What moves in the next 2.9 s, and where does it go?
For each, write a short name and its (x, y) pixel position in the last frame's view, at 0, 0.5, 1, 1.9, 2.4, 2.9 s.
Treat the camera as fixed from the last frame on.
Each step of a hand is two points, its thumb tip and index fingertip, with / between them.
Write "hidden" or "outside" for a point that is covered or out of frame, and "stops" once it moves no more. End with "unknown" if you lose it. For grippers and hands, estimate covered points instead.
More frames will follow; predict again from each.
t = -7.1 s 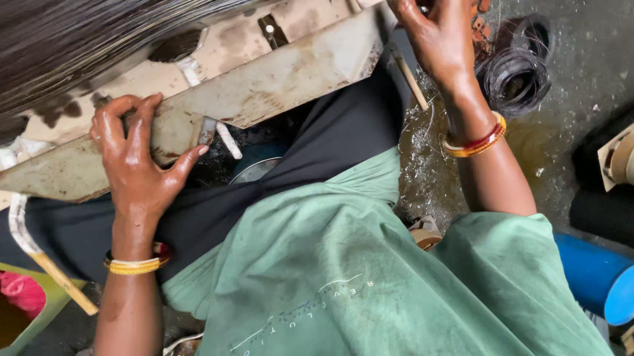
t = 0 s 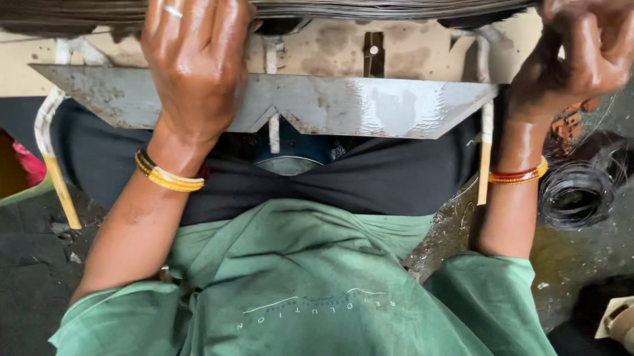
stack of notched trapezoid steel plates: (272, 99) (272, 99) (272, 99) (272, 99) (272, 99) (289, 98)
right hand: (552, 20)/(560, 14) outside/(561, 8) (478, 25)/outside (404, 50)/(359, 39) (364, 79)/(358, 27) (319, 124)/(326, 73)

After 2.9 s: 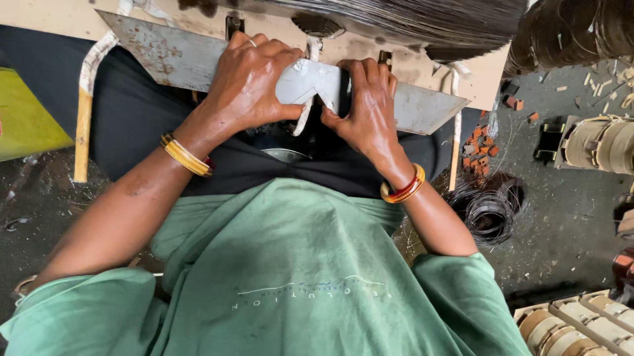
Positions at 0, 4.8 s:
left hand: (305, 110)/(299, 56) (226, 18)/outside
right hand: (327, 111)/(342, 67) (405, 68)/(387, 52)

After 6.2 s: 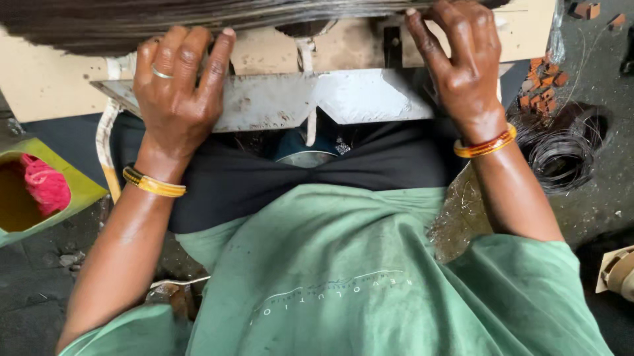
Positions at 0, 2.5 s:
left hand: (211, 63)/(227, 32) (220, 49)/(216, 37)

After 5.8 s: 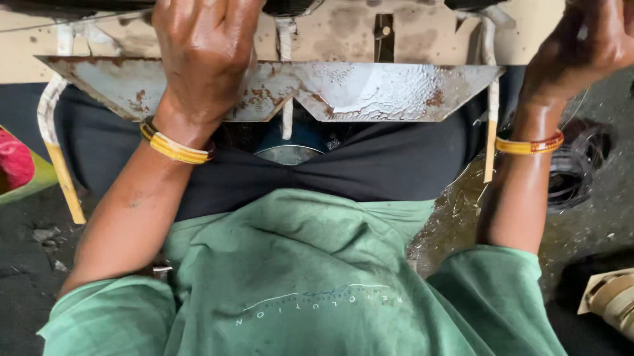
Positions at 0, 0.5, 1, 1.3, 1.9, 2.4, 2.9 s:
stack of notched trapezoid steel plates: (287, 87) (287, 87) (287, 87) (287, 87) (287, 87) (287, 87) (290, 71)
right hand: (574, 8)/(579, 4) outside outside (443, 14)/outside (399, 24)/(360, 3) (402, 10)/outside (323, 113)/(333, 42)

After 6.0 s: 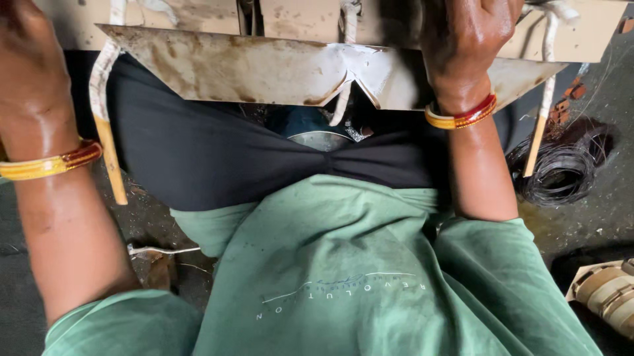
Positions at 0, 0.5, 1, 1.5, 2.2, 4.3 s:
left hand: (17, 21)/(30, 25) (2, 4)/outside outside (247, 0)/outside outside outside

